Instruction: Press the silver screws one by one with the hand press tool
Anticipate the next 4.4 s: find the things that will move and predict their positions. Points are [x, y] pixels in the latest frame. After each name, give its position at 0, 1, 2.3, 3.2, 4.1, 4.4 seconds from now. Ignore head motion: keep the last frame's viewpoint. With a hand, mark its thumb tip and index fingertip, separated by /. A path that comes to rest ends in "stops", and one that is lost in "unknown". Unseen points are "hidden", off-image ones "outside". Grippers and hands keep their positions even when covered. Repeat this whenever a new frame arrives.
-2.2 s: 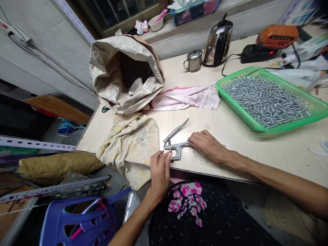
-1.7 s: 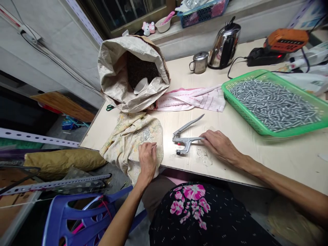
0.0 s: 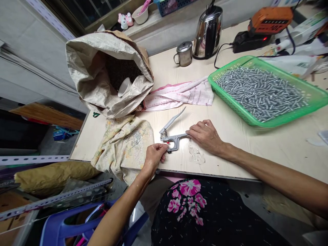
silver hand press pliers: [174, 137] [174, 137] [174, 135] [177, 130] [169, 137] [168, 136]
left hand: [170, 145]/[168, 149] [173, 146]/[168, 151] [170, 144]/[168, 146] [180, 132]/[178, 130] [190, 146]/[189, 136] [188, 144]/[192, 138]
right hand: [188, 134]/[188, 136] [187, 133]/[188, 135] [184, 135]/[181, 125] [184, 128]/[184, 129] [177, 119]/[177, 119] [180, 118]/[180, 119]

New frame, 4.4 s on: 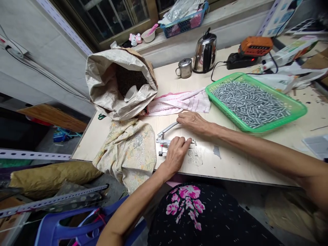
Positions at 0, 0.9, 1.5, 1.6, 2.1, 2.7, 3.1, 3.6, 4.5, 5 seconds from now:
silver hand press pliers: [169, 138] [165, 116] [149, 122] [149, 125] [149, 128] [167, 140] [171, 144] stops
left hand: [187, 146]/[190, 141] [168, 117]/[172, 115] [148, 123]/[151, 119] [149, 126]/[153, 123] [153, 131]/[159, 127] [184, 150]/[188, 151] [168, 150]/[171, 147] [139, 146]/[141, 147] [162, 149]/[161, 151] [164, 150]/[163, 153]
right hand: [181, 122]/[181, 124] [193, 137]/[194, 131] [168, 130]/[165, 132] [166, 129]/[163, 130] [164, 133]/[159, 131] [238, 97]/[232, 96] [179, 136]/[176, 138] [176, 151]/[177, 150] [180, 147]/[179, 151] [180, 145]/[179, 149]

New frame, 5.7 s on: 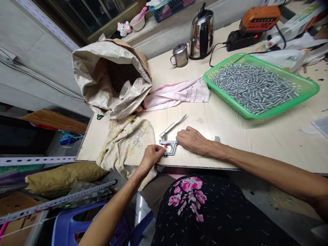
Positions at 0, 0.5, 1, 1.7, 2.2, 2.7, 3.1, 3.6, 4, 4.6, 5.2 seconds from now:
silver hand press pliers: [171, 141] [172, 141] [171, 140] [178, 138] [179, 137] [170, 142] [167, 147] [164, 144] [167, 146] stops
small silver screw: hidden hidden hidden hidden hidden hidden hidden hidden hidden [151, 148] [164, 153]
left hand: [165, 150]/[164, 154] [166, 150]/[165, 154] [167, 150]/[165, 154] [180, 145]/[179, 128] [182, 138]/[181, 138] [197, 157]/[193, 140] [202, 161]/[194, 142] [185, 155]/[184, 146] [137, 146]/[138, 147] [150, 149]/[151, 150] [165, 153]/[164, 156]
right hand: [180, 138]/[181, 143] [177, 145]/[178, 139] [179, 145]/[174, 128] [187, 144]/[182, 129] [184, 137]/[187, 136] [183, 127]/[182, 123] [168, 144]/[167, 144] [168, 133]/[164, 133] [195, 127]/[189, 122] [179, 144]/[181, 147] [179, 144]/[181, 147]

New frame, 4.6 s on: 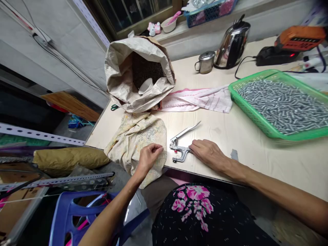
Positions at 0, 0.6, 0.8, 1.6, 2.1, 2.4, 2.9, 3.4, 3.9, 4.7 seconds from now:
silver hand press pliers: [182, 147] [183, 148] [183, 149] [184, 145] [183, 141] [183, 146] [183, 144] [184, 137] stops
small silver screw: [162, 147] [175, 154] [175, 156] [172, 153] [178, 150] [187, 147] [198, 147] [189, 146] [187, 145] [191, 137]
left hand: [161, 148]/[162, 149] [176, 155]/[174, 158] [176, 157]/[174, 160] [173, 151]/[171, 152] [182, 152]/[179, 154] [178, 140]/[177, 138] [180, 132]/[178, 132] [182, 125]/[181, 125] [181, 123]/[180, 122] [184, 121]/[183, 121]
right hand: [192, 149]/[194, 152] [193, 148]/[194, 152] [193, 149]/[194, 153] [195, 148]/[194, 151] [181, 153]/[180, 153] [189, 149]/[187, 149] [201, 149]/[198, 149] [191, 147]/[189, 147] [190, 146]/[188, 147] [194, 146]/[189, 138]

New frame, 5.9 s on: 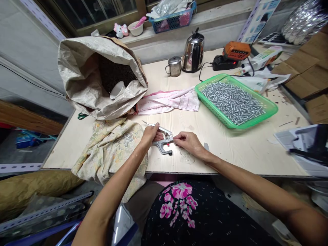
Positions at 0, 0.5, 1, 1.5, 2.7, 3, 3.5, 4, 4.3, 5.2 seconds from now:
left hand: [160, 123]/[162, 132] [160, 148]/[157, 144] [157, 144]/[153, 151] [157, 145]/[154, 148] [160, 142]/[158, 146] [159, 142]/[158, 146] [161, 146]/[159, 145] [162, 144]/[160, 146] [164, 146]/[162, 147] [165, 145]/[163, 150]
right hand: [175, 140]/[173, 140] [175, 142]/[175, 142] [175, 143]/[176, 142] [175, 138]/[177, 138] [174, 141]/[174, 142] [173, 142]/[173, 141] [167, 128]/[164, 129] unknown

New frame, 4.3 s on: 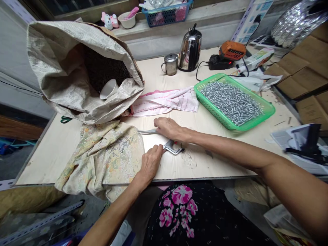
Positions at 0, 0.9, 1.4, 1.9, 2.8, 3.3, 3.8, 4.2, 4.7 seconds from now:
silver hand press pliers: [166, 143] [168, 143] [171, 141] [174, 141] [170, 142] stops
left hand: [164, 150]/[161, 151] [167, 150]/[164, 156] [171, 148]/[168, 154] [172, 147]/[169, 153] [166, 148]/[165, 154] [166, 151]/[164, 153] [164, 145]/[161, 138] [168, 155]/[166, 127] [169, 153]/[166, 127]
right hand: [159, 128]/[157, 126] [182, 141]/[182, 140] [184, 141]/[185, 141] [183, 144]/[187, 139] [181, 145]/[183, 139] [183, 146]/[180, 140] [183, 148]/[180, 140] [183, 148]/[182, 141] [183, 148]/[183, 145]

